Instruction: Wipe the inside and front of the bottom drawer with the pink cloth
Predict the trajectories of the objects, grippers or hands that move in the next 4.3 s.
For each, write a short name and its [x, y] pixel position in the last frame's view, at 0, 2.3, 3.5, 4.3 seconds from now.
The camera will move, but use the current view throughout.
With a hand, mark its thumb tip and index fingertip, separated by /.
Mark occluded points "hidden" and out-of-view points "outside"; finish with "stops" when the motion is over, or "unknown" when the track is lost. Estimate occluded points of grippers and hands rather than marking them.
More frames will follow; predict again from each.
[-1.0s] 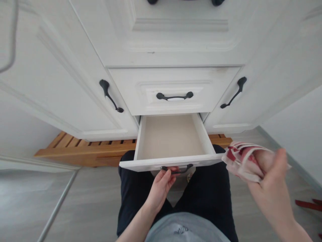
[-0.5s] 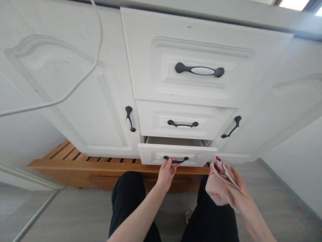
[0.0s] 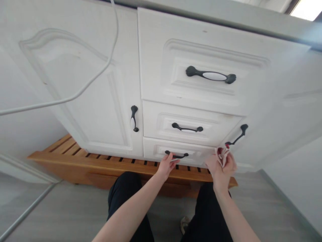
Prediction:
pink cloth: [219, 159] [192, 169] [188, 163] [196, 164]
left hand: [174, 153]/[174, 156] [163, 204]/[163, 208] [164, 203]/[164, 208] [175, 172]/[175, 168]
right hand: [215, 161]/[222, 149] [193, 169]/[186, 171] [191, 168]/[181, 165] [198, 168]/[194, 162]

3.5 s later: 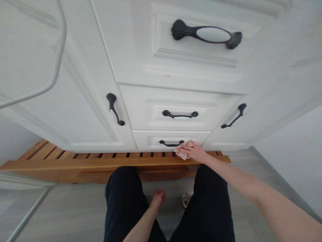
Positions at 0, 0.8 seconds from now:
pink cloth: [185, 149] [193, 149]
left hand: [165, 188]/[165, 192] [172, 161]/[172, 156]
right hand: [188, 153]/[178, 152] [195, 152]/[190, 147]

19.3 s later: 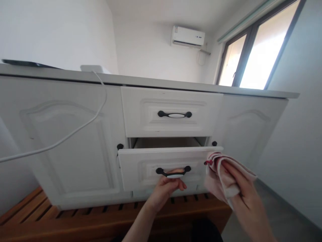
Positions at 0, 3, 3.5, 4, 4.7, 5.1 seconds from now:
pink cloth: [222, 175] [130, 152] [152, 170] [192, 165] [194, 157] [199, 206]
white drawer with black handle: [164, 193] [164, 193] [164, 193] [164, 193] [164, 193] [168, 184]
white drawer with black handle: [171, 168] [170, 152] stops
right hand: [226, 180]/[221, 162] [134, 155]/[127, 150] [159, 171]/[147, 169] [198, 167]/[186, 166] [195, 162]/[195, 153] [203, 208]/[195, 198]

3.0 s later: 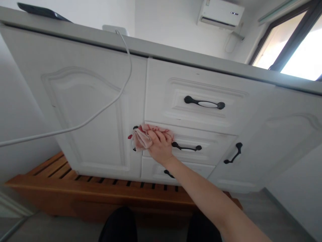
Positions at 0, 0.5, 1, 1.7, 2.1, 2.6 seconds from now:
pink cloth: [146, 136] [164, 159] [206, 162] [210, 154] [208, 204] [224, 186]
white drawer with black handle: [174, 173] [174, 173] [174, 173] [174, 173] [179, 176] [182, 177]
right hand: [149, 140]/[143, 134] [170, 160]/[159, 157] [212, 165]/[200, 162] [211, 159]/[213, 151] [212, 206]/[205, 195] [225, 192]/[225, 175]

